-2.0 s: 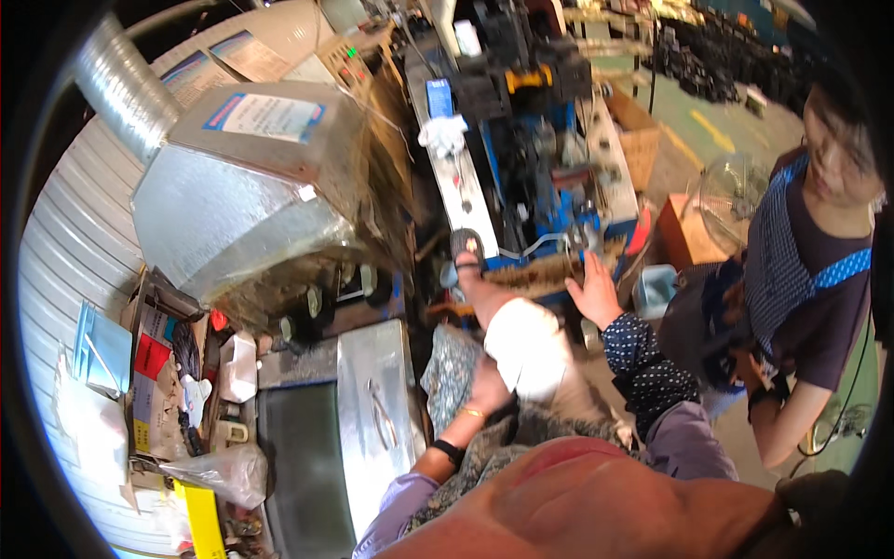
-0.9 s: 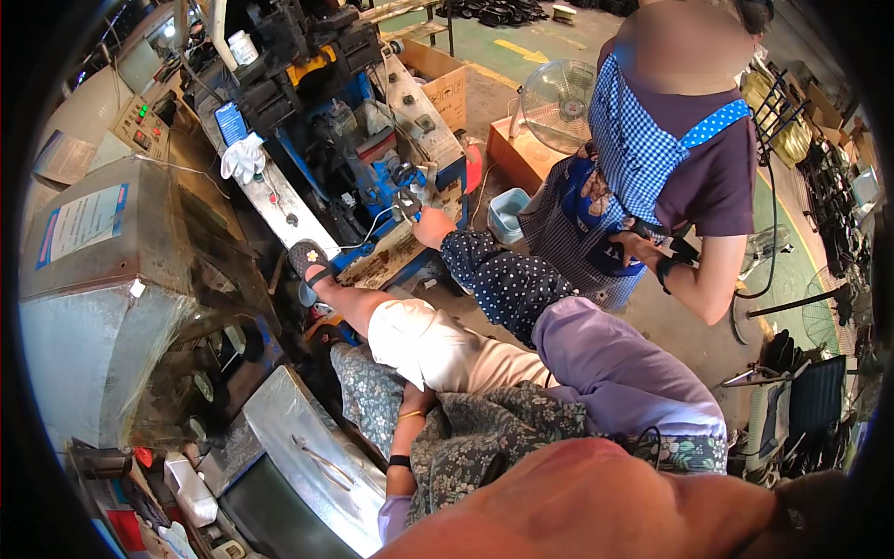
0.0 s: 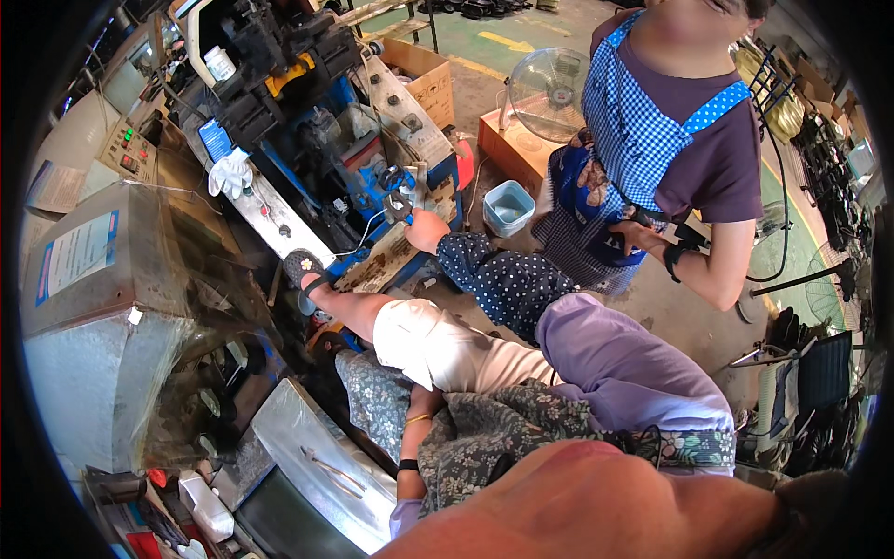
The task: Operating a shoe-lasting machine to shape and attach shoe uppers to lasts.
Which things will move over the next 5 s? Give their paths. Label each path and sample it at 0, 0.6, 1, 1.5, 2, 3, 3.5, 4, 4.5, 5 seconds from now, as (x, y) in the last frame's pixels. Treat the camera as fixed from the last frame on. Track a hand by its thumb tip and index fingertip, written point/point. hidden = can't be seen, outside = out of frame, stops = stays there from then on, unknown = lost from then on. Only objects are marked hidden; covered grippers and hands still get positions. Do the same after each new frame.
black shoe upper on a last with white insole: hidden hidden hidden hidden outside outside outside (358, 556) (284, 520) (392, 408)
left hand: (436, 401)/(428, 392) (437, 399)/(428, 391) (438, 396)/(430, 389) (438, 393)/(431, 387) (450, 373)/(447, 371) outside outside (338, 558)/(332, 558) (298, 523)/(284, 515) (389, 408)/(331, 392)
right hand: (407, 228)/(414, 220) (406, 226)/(414, 219) (408, 226)/(417, 218) (406, 223)/(414, 216) (420, 205)/(431, 201) (427, 221)/(439, 216) (567, 221)/(586, 237) (447, 393)/(437, 387) (386, 402)/(369, 397) (348, 378)/(330, 360)

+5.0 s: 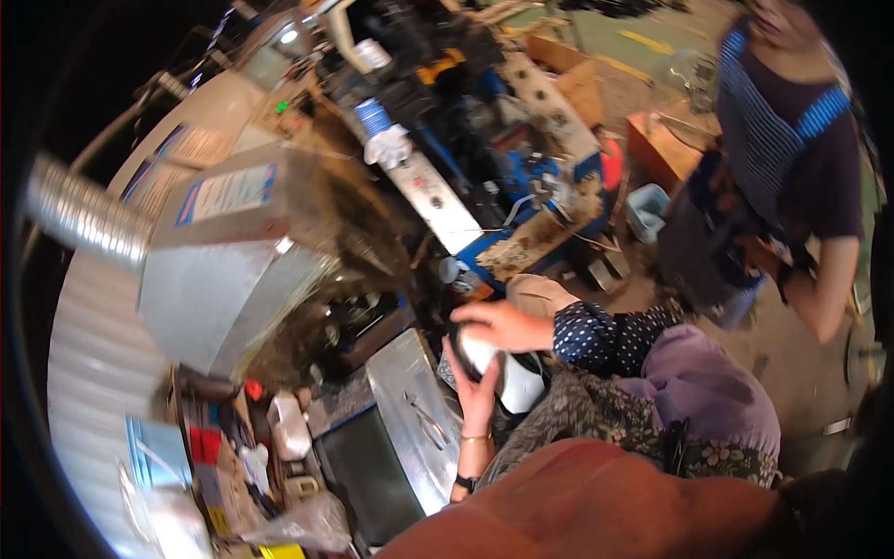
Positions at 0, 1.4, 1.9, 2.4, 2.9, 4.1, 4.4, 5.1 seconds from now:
left hand: (495, 367)/(449, 342) (486, 343)/(453, 321) (467, 336)/(449, 322) (478, 326)/(463, 311) unknown
right hand: (466, 329)/(456, 312) (473, 335)/(457, 326) (553, 264)/(579, 268) (676, 176)/(688, 205) (673, 170)/(692, 201) (664, 161)/(682, 188) (668, 145)/(688, 176) unknown

